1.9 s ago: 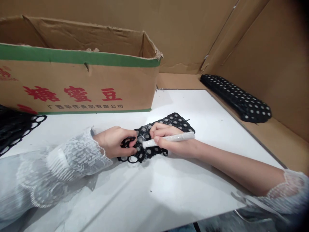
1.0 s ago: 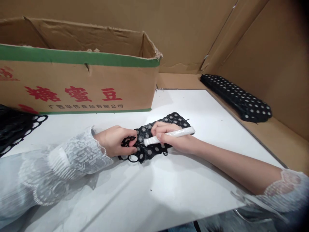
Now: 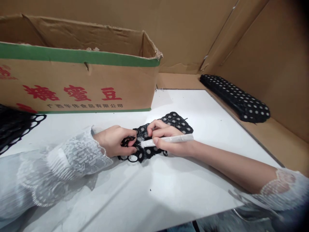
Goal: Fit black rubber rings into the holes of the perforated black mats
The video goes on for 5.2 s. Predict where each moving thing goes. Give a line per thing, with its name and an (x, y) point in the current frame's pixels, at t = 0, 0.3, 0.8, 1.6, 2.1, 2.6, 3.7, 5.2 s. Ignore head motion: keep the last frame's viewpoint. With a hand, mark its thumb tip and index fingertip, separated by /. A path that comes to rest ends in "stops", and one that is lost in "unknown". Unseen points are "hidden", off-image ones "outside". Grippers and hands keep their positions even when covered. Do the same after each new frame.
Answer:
left hand: (134, 149)/(128, 146) (134, 149)/(128, 146) (135, 148)/(128, 145) (135, 148)/(128, 145) (134, 149)/(129, 145) (134, 148)/(136, 145) (134, 148)/(136, 147) (132, 154)/(129, 152)
right hand: (156, 140)/(162, 149) (155, 141)/(160, 149) (152, 141)/(158, 151) (159, 141)/(166, 150) (160, 142)/(168, 152) (159, 140)/(167, 151) (155, 144)/(162, 155) (159, 147)/(165, 155)

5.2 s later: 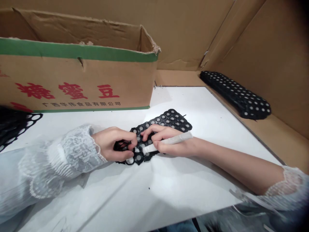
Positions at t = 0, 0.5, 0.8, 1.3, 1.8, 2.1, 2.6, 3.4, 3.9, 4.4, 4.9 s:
white pen-shaped tool: (168, 142) (165, 144) (164, 143) (163, 144) (163, 144) (164, 145) (163, 148) (168, 141) (199, 153) (182, 169) (163, 187)
perforated black rubber mat: (147, 136) (147, 136) (147, 136) (147, 136) (147, 137) (147, 137) (146, 137) (146, 137) (146, 137) (144, 140) (141, 142)
small black rubber rings: hidden hidden hidden hidden (123, 143) (123, 140) (126, 121) hidden hidden hidden hidden
left hand: (131, 152)/(127, 150) (129, 150)/(133, 144) (130, 148)/(133, 145) (129, 148)/(133, 144) (130, 150)/(132, 149) (132, 146)/(134, 147) (125, 120)/(122, 118) outside (76, 175)/(93, 168) (105, 192)/(108, 171) (113, 182)/(112, 171)
right hand: (158, 145)/(163, 153) (154, 146)/(162, 155) (152, 145)/(157, 155) (150, 146)/(154, 155) (152, 146)/(158, 155) (152, 145)/(157, 155) (152, 148)/(156, 155) (158, 139)/(161, 143) (189, 149)/(185, 154) unknown

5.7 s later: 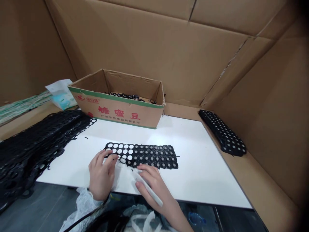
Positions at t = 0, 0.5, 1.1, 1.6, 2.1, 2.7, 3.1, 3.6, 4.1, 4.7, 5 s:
white pen-shaped tool: (147, 188) (149, 184) (152, 178) (151, 171) (160, 157) (153, 150) (156, 151) (163, 150) (172, 147) (163, 140) (150, 146)
left hand: (114, 160)/(117, 157) (116, 166)/(122, 164) (117, 164)/(119, 163) (121, 166)/(123, 165) (122, 166)/(123, 166) (122, 166)/(123, 166) (122, 166)/(122, 166) (123, 167)/(122, 167) (126, 167)/(122, 167) (126, 166)/(130, 166) (126, 164)/(128, 165)
right hand: (140, 182)/(137, 178) (142, 179)/(139, 176) (143, 172)/(142, 168) (141, 168)/(141, 163) (152, 158)/(150, 156) (147, 153)/(142, 152) (151, 153)/(147, 152) (158, 153)/(154, 152) (165, 150)/(163, 148) (154, 143)/(156, 143) (143, 148)/(146, 150)

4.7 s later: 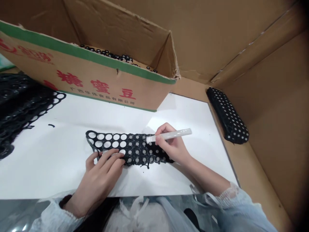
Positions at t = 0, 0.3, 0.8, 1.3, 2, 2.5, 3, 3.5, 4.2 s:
white pen-shaped tool: (169, 135) (150, 141) (146, 147) (145, 153) (147, 154) (144, 158) (147, 154) (146, 157) (146, 161)
left hand: (118, 165)/(123, 164) (117, 163)/(119, 163) (116, 161)/(118, 162) (117, 161)/(117, 163) stops
right hand: (157, 138)/(158, 137) (140, 145)/(144, 146) (135, 151)/(140, 152) (132, 161)/(137, 159) (135, 158)/(140, 157) (132, 162)/(137, 161) (134, 158)/(140, 158) (132, 162)/(138, 161) (133, 165)/(138, 164)

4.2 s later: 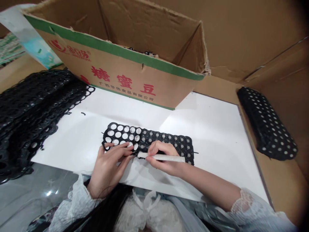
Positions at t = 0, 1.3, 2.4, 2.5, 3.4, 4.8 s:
right hand: (148, 159)/(153, 159) (148, 157)/(152, 158) (147, 156)/(150, 154) (147, 156)/(151, 153) (148, 155)/(153, 155) (151, 153)/(154, 153)

